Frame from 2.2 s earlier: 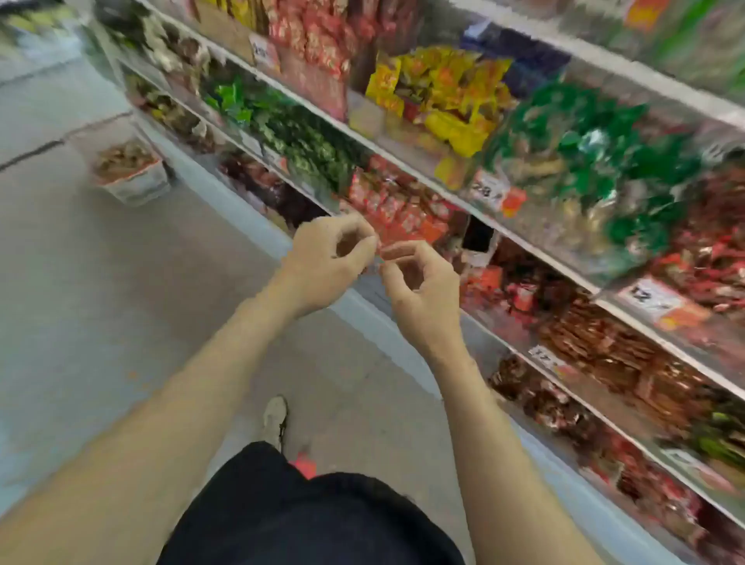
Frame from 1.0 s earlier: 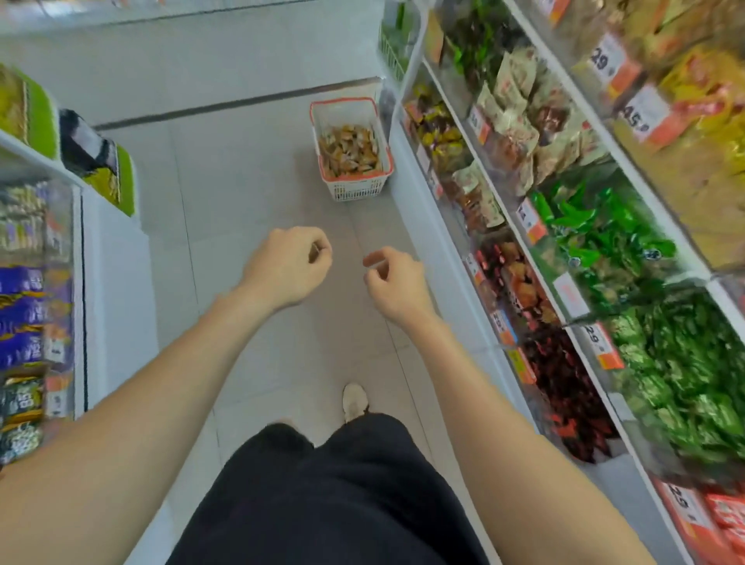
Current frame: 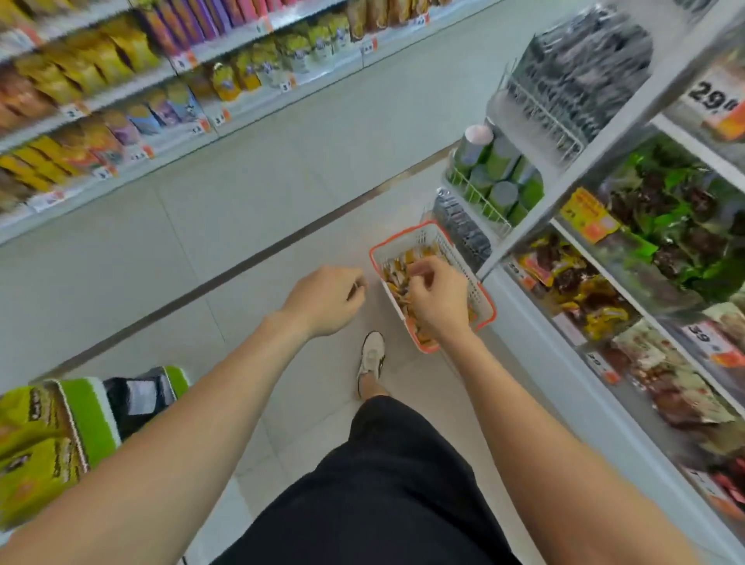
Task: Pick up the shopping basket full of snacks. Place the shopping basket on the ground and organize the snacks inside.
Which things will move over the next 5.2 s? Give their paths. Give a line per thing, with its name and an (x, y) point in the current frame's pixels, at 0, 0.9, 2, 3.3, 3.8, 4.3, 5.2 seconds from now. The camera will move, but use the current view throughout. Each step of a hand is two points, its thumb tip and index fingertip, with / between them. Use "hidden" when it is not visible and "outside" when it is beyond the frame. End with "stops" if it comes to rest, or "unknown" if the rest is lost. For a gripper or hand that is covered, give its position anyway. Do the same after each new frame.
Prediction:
white shopping basket with orange handles: (428, 283) (428, 283) (430, 292) (444, 325) (609, 529) outside outside
left hand: (358, 291)/(361, 300) (394, 230)/(393, 235) (432, 288)/(434, 288) (490, 304)/(481, 308) (723, 543)/(699, 543) outside outside
right hand: (421, 280)/(411, 274) (405, 240)/(404, 241) (442, 335)/(455, 344) (504, 336)/(487, 342) outside outside outside

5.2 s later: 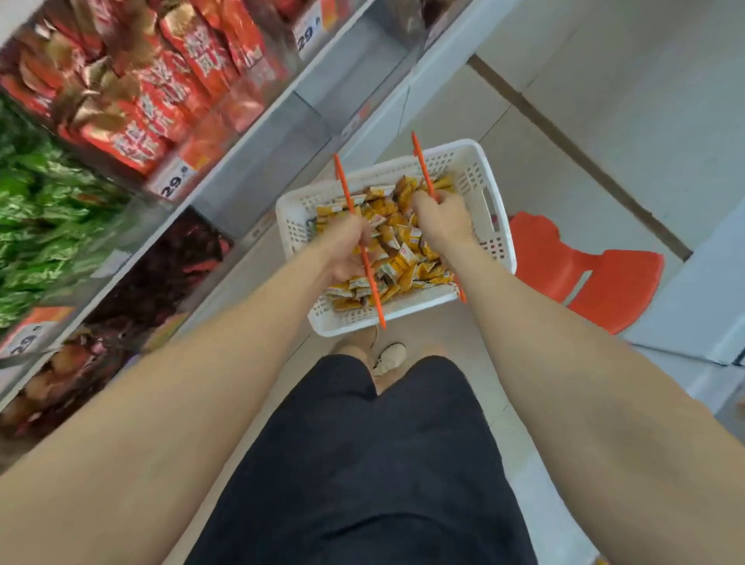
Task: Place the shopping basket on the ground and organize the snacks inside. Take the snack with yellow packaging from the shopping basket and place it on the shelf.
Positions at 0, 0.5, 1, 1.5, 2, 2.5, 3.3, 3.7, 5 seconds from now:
white shopping basket with orange handles: (393, 239) (385, 221) (375, 228) (380, 233) stops
left hand: (369, 246)/(376, 232) (382, 230)/(383, 220) (360, 246)/(343, 243) (352, 220)/(353, 218) (298, 156)/(308, 161) (295, 149)/(306, 154) (373, 220)/(371, 220) (379, 222)/(377, 217) (337, 204)/(344, 199)
right hand: (414, 197)/(415, 210) (411, 181)/(414, 188) (411, 195)/(403, 176) (405, 190)/(399, 178) (314, 129)/(312, 123) (336, 124)/(332, 124) (384, 187)/(386, 189) (383, 186)/(387, 179) (358, 208)/(344, 203)

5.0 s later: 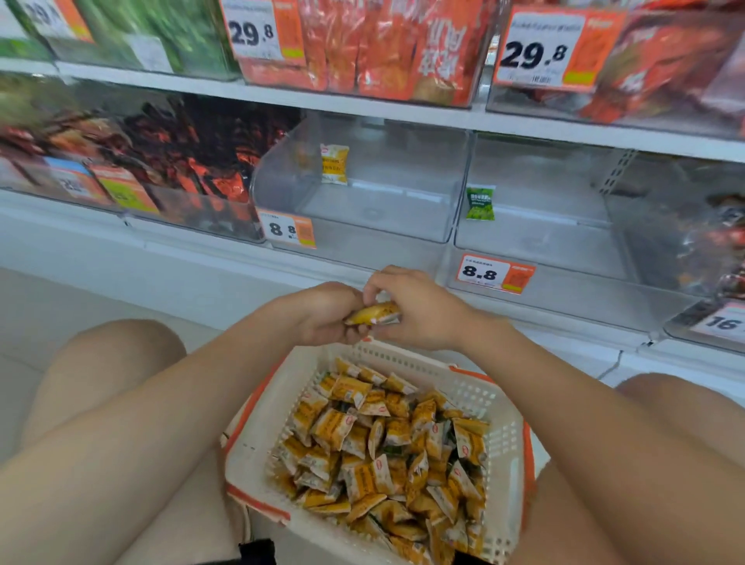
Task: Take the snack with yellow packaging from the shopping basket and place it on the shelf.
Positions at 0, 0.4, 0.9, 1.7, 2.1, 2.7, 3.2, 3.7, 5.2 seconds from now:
small yellow snack packet: (374, 315) (389, 287) (407, 265) (360, 182) (333, 174) (328, 162) stops
left hand: (367, 309)/(379, 316) (372, 296)/(392, 286) (395, 281)/(405, 266) (318, 203)/(313, 213) (328, 207)/(301, 222) (330, 201)/(302, 218) (334, 217)/(314, 227) (350, 397)/(348, 403) (379, 282)/(383, 246)
right hand: (374, 338)/(368, 307) (377, 289)/(393, 272) (409, 256)/(420, 255) (361, 190)/(369, 187) (328, 175)/(345, 168) (330, 177)/(337, 171) (349, 198)/(344, 194) (428, 382)/(426, 380) (389, 253)/(395, 255)

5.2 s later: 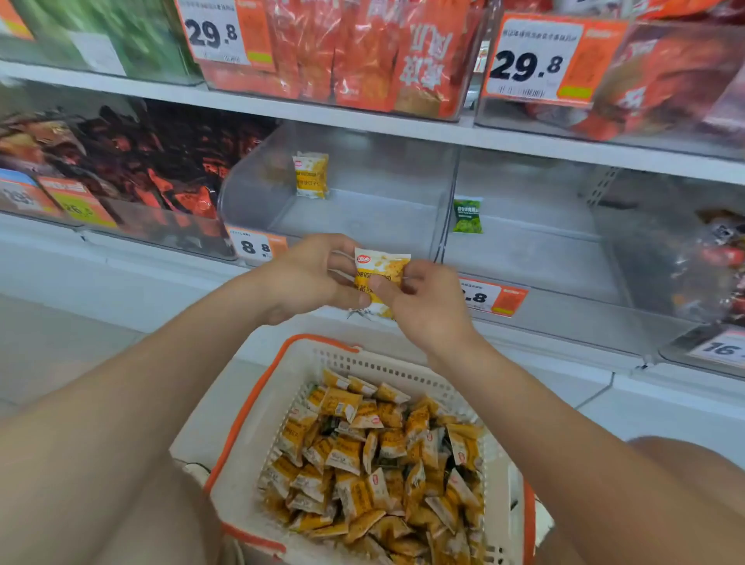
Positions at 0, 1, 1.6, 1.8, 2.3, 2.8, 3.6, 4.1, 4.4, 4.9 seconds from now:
small yellow snack packet: (380, 281) (304, 195) (306, 179) stops
small yellow snack packet: hidden hidden hidden hidden hidden hidden hidden (347, 280) (350, 253) (317, 230)
left hand: (360, 311)/(364, 270) (304, 224)/(272, 248) (305, 222)/(270, 248) (301, 219)/(267, 242) (335, 349)/(326, 343) (337, 416)/(370, 402) (342, 366)/(342, 367) (327, 278)/(314, 262) (335, 260)/(343, 255) (307, 239)/(315, 234)
right hand: (371, 279)/(378, 280) (292, 199)/(311, 186) (306, 197)/(309, 184) (310, 197)/(309, 190) (360, 311)/(361, 307) (398, 383)/(395, 383) (383, 338)/(392, 342) (346, 280)/(339, 286) (345, 259)/(343, 243) (317, 239)/(320, 230)

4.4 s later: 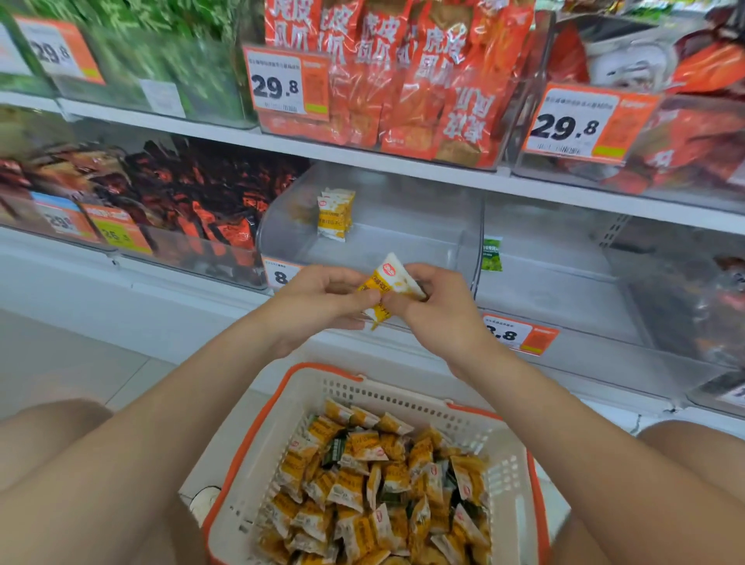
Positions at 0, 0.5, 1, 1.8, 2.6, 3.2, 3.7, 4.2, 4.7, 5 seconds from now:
small yellow snack packet: (389, 289) (356, 265) (350, 228) (325, 218) (329, 224) stops
small yellow snack packet: hidden hidden hidden hidden hidden hidden (393, 385) (380, 340) (368, 307) (355, 271)
left hand: (377, 295)/(381, 290) (350, 274)/(355, 270) (323, 270)/(316, 271) (315, 280)/(311, 282) (339, 398)/(331, 407) (337, 467)/(344, 478) (381, 371)/(377, 377) (360, 338)/(369, 337) (358, 318)/(342, 295) (347, 278)/(332, 267)
right hand: (386, 295)/(384, 279) (358, 275)/(360, 265) (353, 237)/(363, 239) (337, 228)/(345, 204) (365, 392)/(366, 389) (391, 428)/(388, 427) (403, 353)/(414, 359) (391, 339)/(394, 318) (375, 309)/(372, 312) (358, 272)/(358, 268)

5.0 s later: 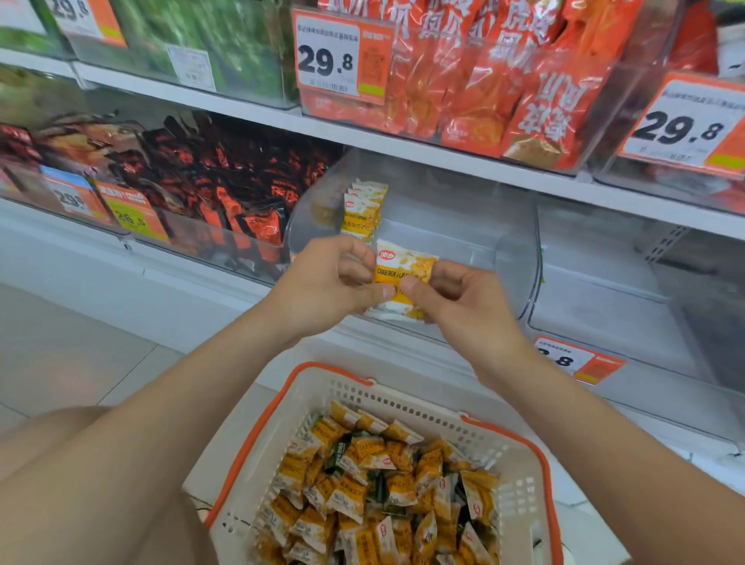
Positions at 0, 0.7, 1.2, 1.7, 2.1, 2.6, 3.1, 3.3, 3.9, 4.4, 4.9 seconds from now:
small yellow snack packet: (402, 280) (352, 222) (352, 225) (356, 228) (356, 228) (356, 228) (356, 228) (356, 228) (356, 228) (356, 228) hidden
small yellow snack packet: hidden hidden hidden hidden hidden hidden (414, 417) (400, 369) (424, 322) (407, 238) (356, 230)
left hand: (392, 288)/(375, 273) (346, 270)/(363, 273) (345, 268)/(364, 269) (351, 303)/(344, 296) (352, 463)/(343, 466) (334, 510)/(364, 489) (411, 389)/(395, 398) (405, 351)/(410, 359) (414, 335)/(420, 320) (361, 292)/(362, 254) (321, 262)/(350, 262)
right hand: (406, 281)/(405, 276) (358, 224)/(365, 218) (364, 237)/(363, 238) (398, 258)/(390, 249) (438, 457)/(443, 458) (432, 457)/(425, 457) (450, 418)/(427, 390) (426, 401)/(408, 363) (428, 313)/(427, 308) (403, 247)/(421, 250) (348, 239)/(369, 228)

